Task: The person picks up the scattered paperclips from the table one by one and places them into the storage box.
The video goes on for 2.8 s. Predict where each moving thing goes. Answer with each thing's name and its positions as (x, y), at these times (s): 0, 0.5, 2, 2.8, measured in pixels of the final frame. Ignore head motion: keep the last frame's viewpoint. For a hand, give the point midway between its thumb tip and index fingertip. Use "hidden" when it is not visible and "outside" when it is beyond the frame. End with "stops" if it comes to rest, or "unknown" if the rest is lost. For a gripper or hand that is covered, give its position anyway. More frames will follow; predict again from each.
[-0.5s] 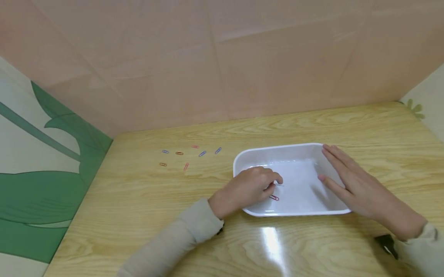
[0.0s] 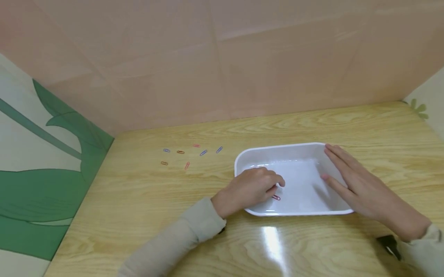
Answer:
left hand: (286, 187) (285, 188) (248, 164) (228, 163)

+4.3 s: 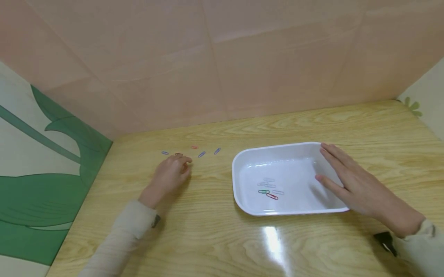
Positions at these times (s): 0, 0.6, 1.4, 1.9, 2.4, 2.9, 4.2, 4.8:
pink paperclip: hidden hidden (188, 166) (187, 165) (192, 166) (197, 167) (218, 163) (237, 163)
left hand: (198, 165) (195, 168) (194, 171) (194, 169) (199, 168) (205, 170) (228, 165) (246, 165)

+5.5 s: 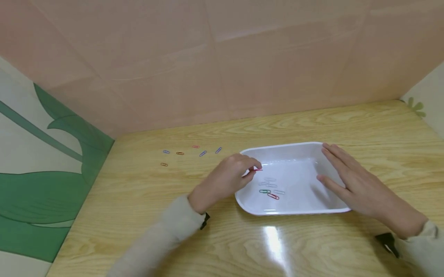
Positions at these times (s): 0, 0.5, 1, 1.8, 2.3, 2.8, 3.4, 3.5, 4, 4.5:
pink paperclip: (258, 170) (268, 176) (274, 182) (274, 187) stops
left hand: (266, 172) (275, 178) (282, 182) (280, 184) (280, 180) (268, 168) (251, 156) (249, 156) (242, 153) (234, 151)

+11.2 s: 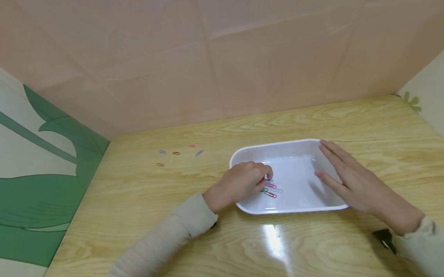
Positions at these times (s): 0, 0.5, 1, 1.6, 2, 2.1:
left hand: (275, 180) (274, 182) (273, 174) (254, 162) (241, 156) (235, 155)

